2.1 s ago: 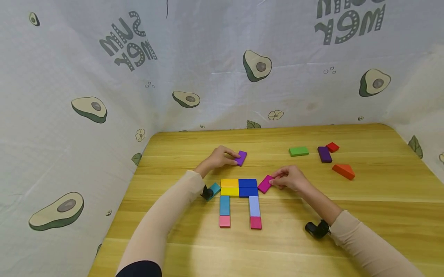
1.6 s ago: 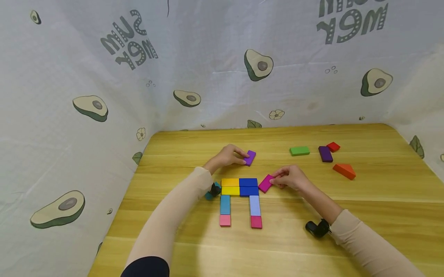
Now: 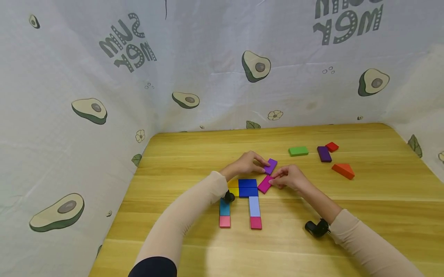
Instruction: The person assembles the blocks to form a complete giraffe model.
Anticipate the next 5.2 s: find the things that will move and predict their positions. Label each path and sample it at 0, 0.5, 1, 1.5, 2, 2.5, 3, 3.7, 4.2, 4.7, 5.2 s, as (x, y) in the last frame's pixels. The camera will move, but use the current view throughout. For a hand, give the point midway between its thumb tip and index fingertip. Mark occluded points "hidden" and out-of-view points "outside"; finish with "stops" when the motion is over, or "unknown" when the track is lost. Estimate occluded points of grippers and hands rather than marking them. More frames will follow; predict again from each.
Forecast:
left hand: (276, 169) (278, 169) (277, 175) (276, 181) stops
right hand: (279, 182) (281, 180) (288, 165) (283, 163) (284, 164) (287, 165) (288, 167) (288, 168) (294, 160) (310, 148) (311, 148)

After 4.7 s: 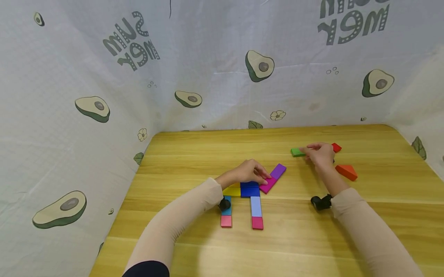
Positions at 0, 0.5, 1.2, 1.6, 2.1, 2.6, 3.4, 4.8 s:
green rectangular block: (298, 152) (299, 152) (297, 153) (294, 154) (289, 159) stops
right hand: (313, 148) (314, 148) (312, 149) (308, 151) (303, 156) (300, 158) (298, 158) (334, 145)

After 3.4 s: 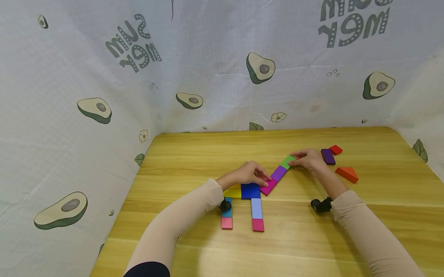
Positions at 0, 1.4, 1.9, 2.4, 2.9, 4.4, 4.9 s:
dark purple rectangular block: (328, 157) (328, 157) (329, 157) (328, 157) (324, 156) (314, 154) (310, 153)
right hand: (299, 159) (335, 147) (341, 154) (339, 157) (336, 156) (327, 150) (325, 150)

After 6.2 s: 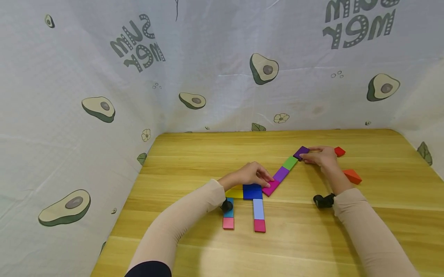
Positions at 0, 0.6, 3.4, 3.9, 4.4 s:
small red square block: (339, 152) (339, 152) (338, 151) (334, 151) (329, 151)
right hand: (315, 151) (313, 151) (350, 147) unknown

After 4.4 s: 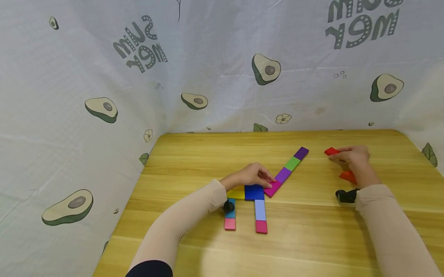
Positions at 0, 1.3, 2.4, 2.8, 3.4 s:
small red square block: (332, 152) (312, 147) (308, 146) stops
right hand: (343, 151) (324, 147) (319, 147) stops

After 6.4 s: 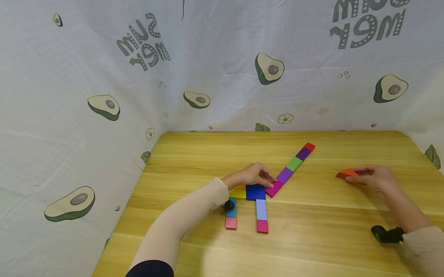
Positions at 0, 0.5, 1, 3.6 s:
orange triangular block: (348, 174) (341, 170) (335, 165) hidden

